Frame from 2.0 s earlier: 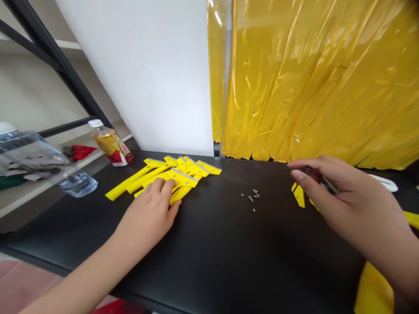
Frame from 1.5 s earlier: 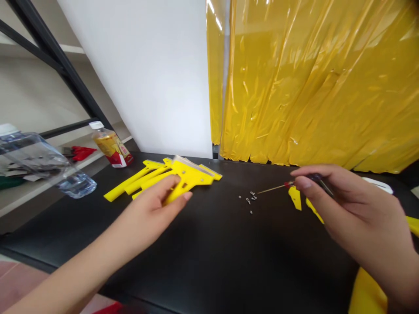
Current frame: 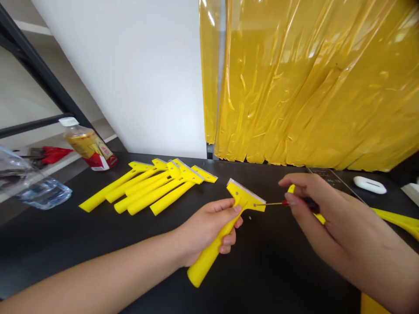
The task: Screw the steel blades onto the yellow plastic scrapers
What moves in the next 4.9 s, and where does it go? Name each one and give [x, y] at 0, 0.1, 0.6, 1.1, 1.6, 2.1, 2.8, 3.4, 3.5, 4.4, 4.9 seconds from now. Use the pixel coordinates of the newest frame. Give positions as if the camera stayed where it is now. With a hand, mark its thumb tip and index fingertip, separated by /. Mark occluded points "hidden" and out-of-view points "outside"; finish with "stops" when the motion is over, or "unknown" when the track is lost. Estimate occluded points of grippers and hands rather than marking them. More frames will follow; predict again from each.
small red-and-black screwdriver: [288, 203] [287, 202] [292, 202] [290, 200] [286, 199] [296, 196] [279, 202] [283, 199] stops
left hand: [247, 208]/[238, 216] [250, 215]/[241, 216] [248, 216]/[240, 222] [244, 215]/[234, 219] [246, 215]/[234, 219] [245, 218]/[239, 222] [248, 223]/[246, 223] [247, 220]/[241, 224] [246, 220]/[241, 224] [246, 221]/[239, 226] [247, 222]/[243, 225]
right hand: [286, 202]/[279, 189] [286, 203]/[278, 189] [292, 200]/[290, 191] [290, 201]/[285, 188] [288, 200]/[285, 190] [296, 199]/[291, 187] [283, 206]/[279, 198] [283, 194]/[283, 187] [283, 193]/[283, 187] [285, 187]/[283, 184] [283, 194]/[283, 187]

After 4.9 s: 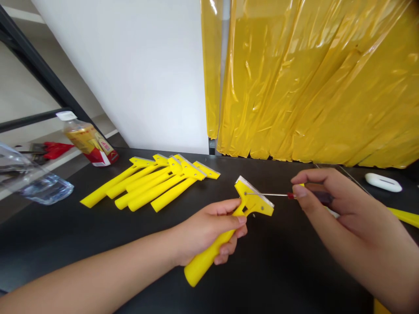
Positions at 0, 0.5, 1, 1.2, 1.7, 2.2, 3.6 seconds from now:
small red-and-black screwdriver: [293, 196] [289, 205] [291, 207] [287, 209] [294, 202] [293, 201] [306, 199]
left hand: [251, 221]/[247, 223] [254, 224]/[252, 223] [254, 225]/[249, 225] [253, 225]/[250, 224] [255, 228]/[251, 228] [256, 230]/[253, 228] [249, 216]/[247, 218]
right hand: [292, 192]/[292, 184] [292, 210]/[282, 198] [295, 216]/[283, 203] [295, 214]/[286, 207] [298, 205]/[291, 188] [298, 201]/[294, 184] [306, 183]/[298, 189]

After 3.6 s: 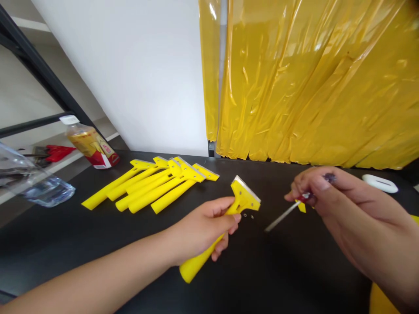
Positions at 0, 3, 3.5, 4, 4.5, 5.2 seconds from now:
small red-and-black screwdriver: [301, 201] hidden hidden [334, 186] [287, 194] [288, 197]
yellow plastic scraper: [219, 234] outside stops
yellow plastic scraper: [164, 188] [163, 191] [164, 190] [207, 212] [219, 233] [220, 230]
left hand: [247, 218]/[245, 220] [182, 189]/[182, 181] [181, 180]/[180, 176] [224, 187]/[216, 185] [239, 205]/[235, 212] [240, 206]/[234, 212]

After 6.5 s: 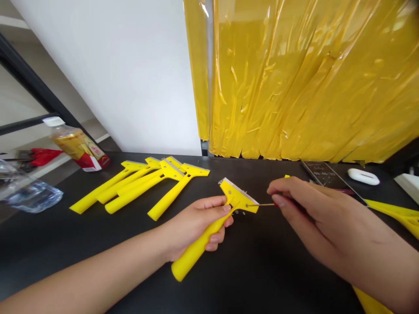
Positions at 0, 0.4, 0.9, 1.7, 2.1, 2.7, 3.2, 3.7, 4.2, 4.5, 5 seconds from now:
small red-and-black screwdriver: [276, 204] [277, 204] [276, 202] [284, 197] [288, 197] [276, 199] [270, 198] [259, 184] [259, 189] [258, 188] [256, 186]
yellow plastic scraper: [208, 231] [208, 231] [207, 231] [212, 230] [213, 233] [213, 239] [214, 239] [212, 237] stops
left hand: [234, 208]/[230, 214] [235, 207]/[230, 214] [234, 208]/[228, 214] [233, 212]/[236, 202] [235, 214]/[240, 203] [239, 221]/[244, 209] [238, 220]/[244, 211] [237, 215]/[240, 215] [235, 214]/[239, 213] stops
right hand: [279, 203]/[268, 197] [283, 203]/[272, 192] [280, 202]/[271, 194] [290, 200]/[282, 192] [292, 200]/[286, 191] [281, 205]/[278, 200] [273, 204]/[266, 198] [260, 179]/[251, 173] [262, 190]/[254, 183] stops

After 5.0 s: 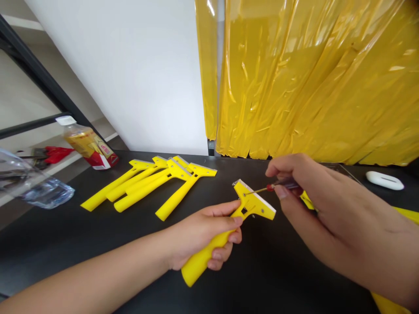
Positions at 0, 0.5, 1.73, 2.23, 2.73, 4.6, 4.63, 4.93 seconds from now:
small red-and-black screwdriver: [272, 188] [273, 188] [315, 245] hidden hidden hidden hidden hidden
yellow plastic scraper: [220, 239] [220, 238] [227, 209] [224, 205] [224, 204] hidden hidden hidden
yellow plastic clamp plate: hidden hidden [257, 191] [268, 189] [275, 188] stops
steel scraper blade: hidden hidden [263, 187] [277, 189] [288, 191] stops
left hand: [247, 217]/[250, 212] [246, 218]/[250, 212] [220, 213]/[240, 188] [214, 216]/[250, 202] [220, 215]/[253, 205] [218, 198]/[218, 173] [213, 194]/[212, 172] [192, 188]/[185, 190]
right hand: [281, 192]/[271, 182] [283, 193]/[273, 189] [271, 203]/[283, 218] unknown

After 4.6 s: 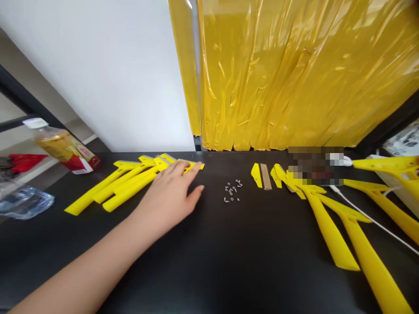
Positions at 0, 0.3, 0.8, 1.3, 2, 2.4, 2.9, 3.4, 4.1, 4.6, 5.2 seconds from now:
small red-and-black screwdriver: hidden hidden hidden [270, 178] [266, 174] [264, 175] [260, 173] [261, 178] [264, 179] stops
yellow plastic scraper: [183, 174] [176, 179] [185, 176] [212, 210] [210, 210] [208, 210] [206, 210] stops
left hand: [200, 184]/[198, 166] [181, 182]/[174, 185] [193, 178]/[194, 167] [231, 205]/[229, 200] [227, 200]/[225, 199] [227, 200]/[225, 200] [225, 200]/[226, 190] [224, 196]/[224, 189] [226, 198]/[227, 192] stops

